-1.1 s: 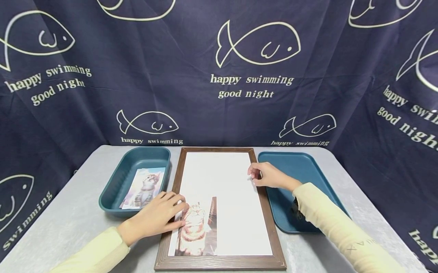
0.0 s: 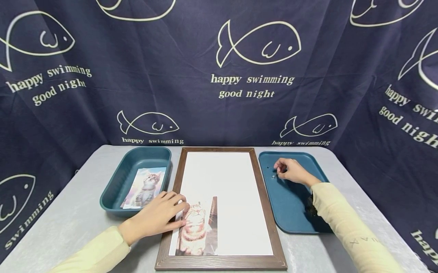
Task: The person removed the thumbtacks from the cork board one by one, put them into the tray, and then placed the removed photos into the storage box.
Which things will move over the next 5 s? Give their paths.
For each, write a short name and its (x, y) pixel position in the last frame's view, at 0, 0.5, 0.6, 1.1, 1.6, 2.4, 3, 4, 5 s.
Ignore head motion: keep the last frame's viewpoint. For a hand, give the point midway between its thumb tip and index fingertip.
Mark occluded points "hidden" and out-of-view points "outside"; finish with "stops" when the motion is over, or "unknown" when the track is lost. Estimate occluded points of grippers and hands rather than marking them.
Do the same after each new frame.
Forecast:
right hand: (282, 173) (282, 173) (282, 173) (281, 170) (270, 168) (249, 174) (237, 183) (220, 196) (214, 201)

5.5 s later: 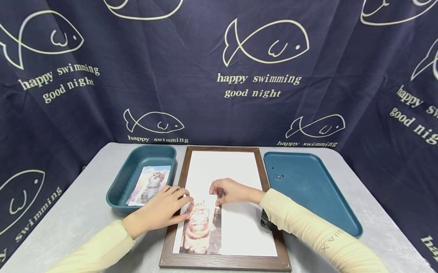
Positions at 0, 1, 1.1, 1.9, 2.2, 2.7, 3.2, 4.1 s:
orange tabby cat photo: (201, 224) (202, 223) (202, 223) (202, 221) (202, 219) (205, 214) (205, 209) (199, 190)
left hand: (194, 210) (177, 181) (173, 178) (146, 167) (136, 164) (123, 164) (122, 169) (125, 170)
right hand: (217, 200) (218, 198) (218, 198) (219, 195) (218, 194) (220, 189) (220, 184) (215, 168)

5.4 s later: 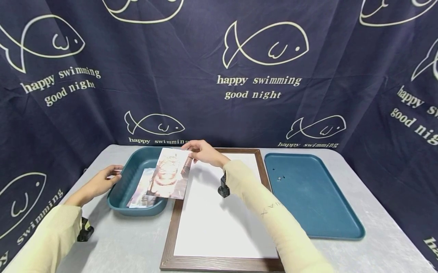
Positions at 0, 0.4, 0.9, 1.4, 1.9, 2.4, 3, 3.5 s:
orange tabby cat photo: (170, 173) (156, 173) (149, 176) (150, 182) (150, 183) (150, 185) stops
right hand: (189, 153) (176, 153) (168, 155) (165, 160) (165, 163) (165, 165) (165, 164) (174, 169)

